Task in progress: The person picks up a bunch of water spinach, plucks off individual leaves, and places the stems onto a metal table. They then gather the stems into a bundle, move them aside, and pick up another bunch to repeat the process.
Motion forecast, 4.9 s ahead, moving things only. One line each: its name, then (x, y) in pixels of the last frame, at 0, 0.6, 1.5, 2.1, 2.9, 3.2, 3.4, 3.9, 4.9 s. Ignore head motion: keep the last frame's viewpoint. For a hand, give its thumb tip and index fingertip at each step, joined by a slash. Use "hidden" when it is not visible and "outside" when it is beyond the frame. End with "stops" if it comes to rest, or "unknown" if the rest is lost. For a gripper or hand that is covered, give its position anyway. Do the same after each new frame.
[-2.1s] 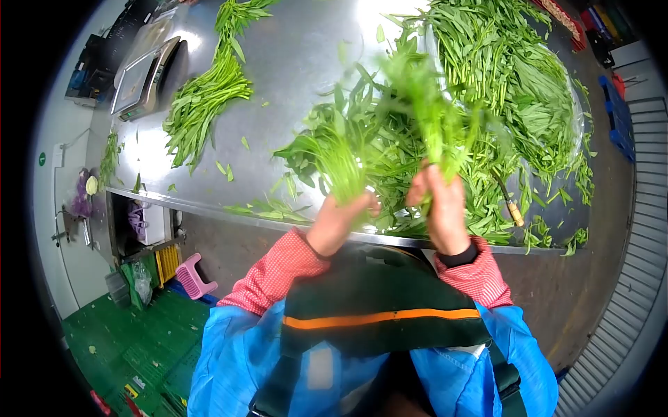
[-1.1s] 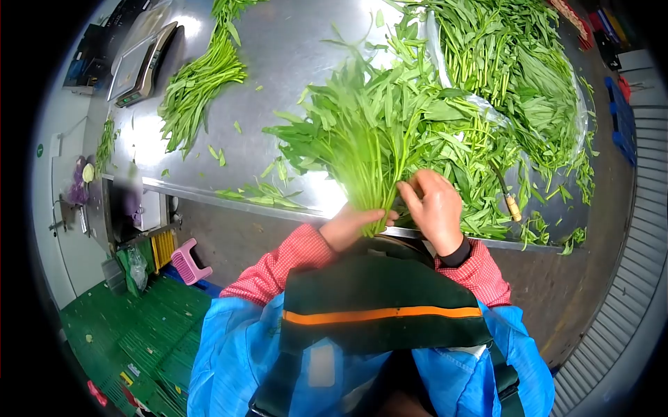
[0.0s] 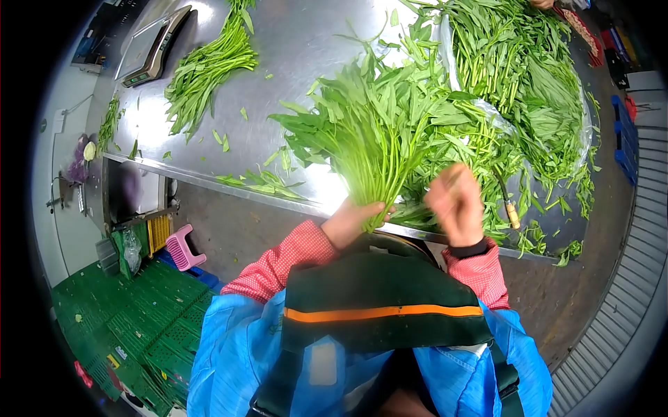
left hand: (382, 205)/(389, 195) (380, 207)/(384, 193) (384, 208)/(385, 197) (384, 201)/(389, 189) (384, 197)/(387, 189) (384, 199)/(390, 191) (381, 200)/(386, 194) (387, 209)/(391, 203) (396, 210)/(397, 198)
right hand: (451, 183)/(448, 181) (379, 198)/(383, 197) (402, 165)/(411, 170) (385, 223)/(392, 224) (399, 219)/(399, 218) (404, 171)/(403, 149) (396, 173)/(394, 156) (399, 209)/(402, 210) (389, 185)/(390, 169)

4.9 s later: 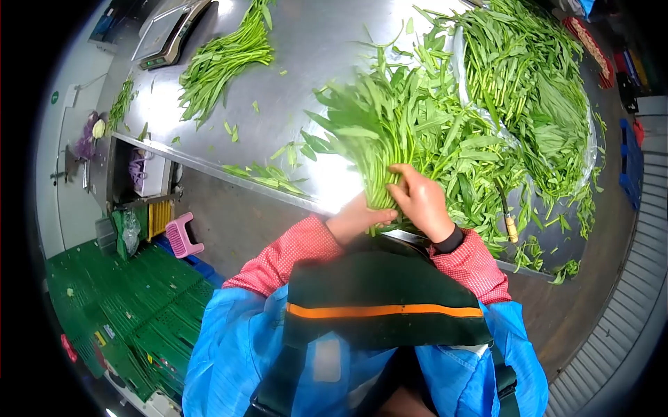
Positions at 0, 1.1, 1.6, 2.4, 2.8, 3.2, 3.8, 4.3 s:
left hand: (396, 212)/(399, 201) (398, 213)/(400, 198) (394, 197)/(403, 192) (398, 205)/(403, 194) (398, 208)/(402, 194) (400, 214)/(404, 202) (399, 210)/(403, 194) (401, 208)/(406, 192)
right hand: (391, 187)/(393, 172) (387, 185)/(386, 169) (395, 165)/(401, 161) (402, 165)/(404, 164) (397, 161)/(397, 159) (394, 204)/(395, 205) (403, 173)/(405, 159) (409, 175)/(413, 174)

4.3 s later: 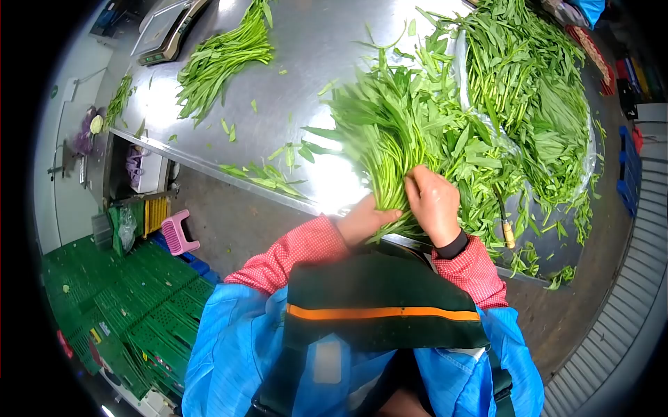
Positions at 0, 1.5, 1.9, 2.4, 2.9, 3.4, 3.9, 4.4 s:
bunch of water spinach: (384, 141) (381, 143) (378, 148) (379, 146) (382, 135) (384, 103) (417, 128) (428, 136)
left hand: (399, 214)/(404, 197) (393, 219)/(400, 209) (398, 221)/(402, 213) (396, 219)/(400, 215) (381, 199)/(380, 197) (304, 90)/(316, 76) (352, 114)/(363, 94) (358, 120)/(371, 107)
right hand: (408, 180)/(412, 180) (402, 215)/(405, 207) (423, 156)/(428, 154) (423, 163)/(427, 163) (444, 197)/(446, 193) (448, 203)/(449, 196) (521, 199)/(527, 202) (443, 224)/(457, 200)

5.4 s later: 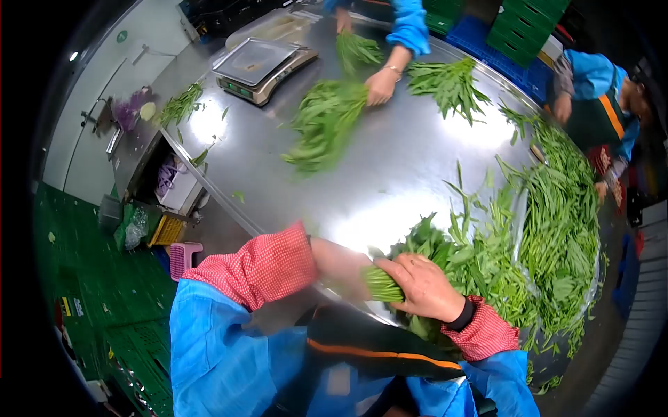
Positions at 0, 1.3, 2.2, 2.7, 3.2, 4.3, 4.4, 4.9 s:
bunch of water spinach: (417, 273) (354, 147) stops
bunch of water spinach: hidden hidden hidden (564, 286) (564, 286) (569, 290) (565, 293) (546, 299)
left hand: (366, 294)/(365, 295) (316, 238)/(308, 220) (477, 340)/(484, 332) (493, 346)/(497, 339) (495, 340)/(496, 335) (496, 343)/(499, 336) (512, 344)/(514, 334) (547, 325)/(542, 326)
right hand: (394, 298)/(383, 259) (437, 199)/(457, 182) (514, 332)/(522, 326) (567, 330)/(579, 320) (575, 310)/(584, 298) (575, 315)/(580, 307) (570, 319)/(575, 314) (533, 337)/(547, 334)

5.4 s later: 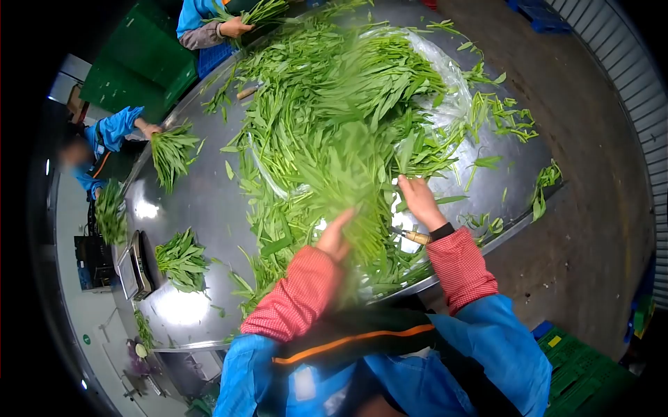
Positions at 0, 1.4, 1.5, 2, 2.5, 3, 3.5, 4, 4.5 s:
bunch of water spinach: (353, 193) (277, 239) (272, 247) (267, 272) (282, 282) (297, 274) (293, 285) (297, 289) (287, 292)
curved knife with wooden handle: (404, 234) (404, 234) (404, 234) (404, 234) (400, 233) (368, 244) (321, 259) (345, 257) (370, 255)
left hand: (350, 207)/(362, 206) (291, 289)/(286, 270) (285, 293)/(286, 274) (284, 299)/(293, 281) (278, 261)/(264, 248) (287, 258)/(271, 247) (286, 260)/(273, 251) (286, 255)/(275, 250) (276, 263)/(264, 246)
right hand: (400, 178)/(405, 188) (309, 266)/(296, 270) (309, 267)/(295, 273) (305, 290)/(297, 297) (378, 247)/(386, 233) (361, 263)/(355, 257) (309, 269)/(305, 270) (302, 250)/(306, 251) (365, 274)/(371, 267)

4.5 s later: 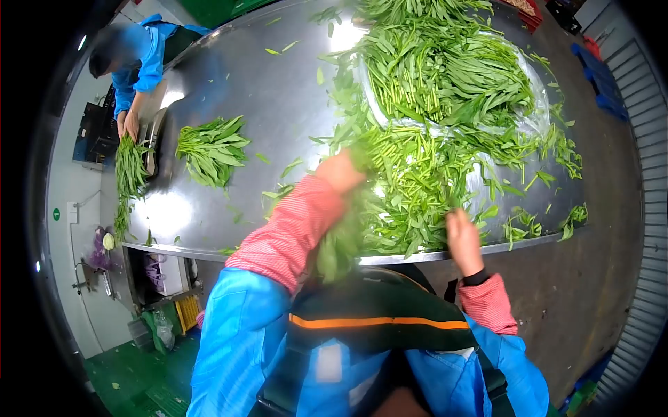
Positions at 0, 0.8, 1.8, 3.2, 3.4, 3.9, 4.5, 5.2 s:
bunch of water spinach: (344, 214) (356, 179) (338, 165) (303, 187) (310, 187) (304, 195) (305, 193) hidden
curved knife with wooden handle: (451, 204) (476, 205) stops
left hand: (367, 173)/(354, 153) (342, 90)/(344, 90) (350, 203)/(330, 179) (297, 221)/(297, 195) (300, 223)/(298, 197) (295, 232)/(293, 208) (296, 227)/(297, 204) unknown
right hand: (448, 218)/(452, 214) (366, 162)/(352, 153) (350, 198)/(338, 190) (403, 139)/(400, 129) (383, 159)/(379, 147) (397, 135)/(393, 134) (390, 151)/(383, 145) (427, 112)/(420, 111)

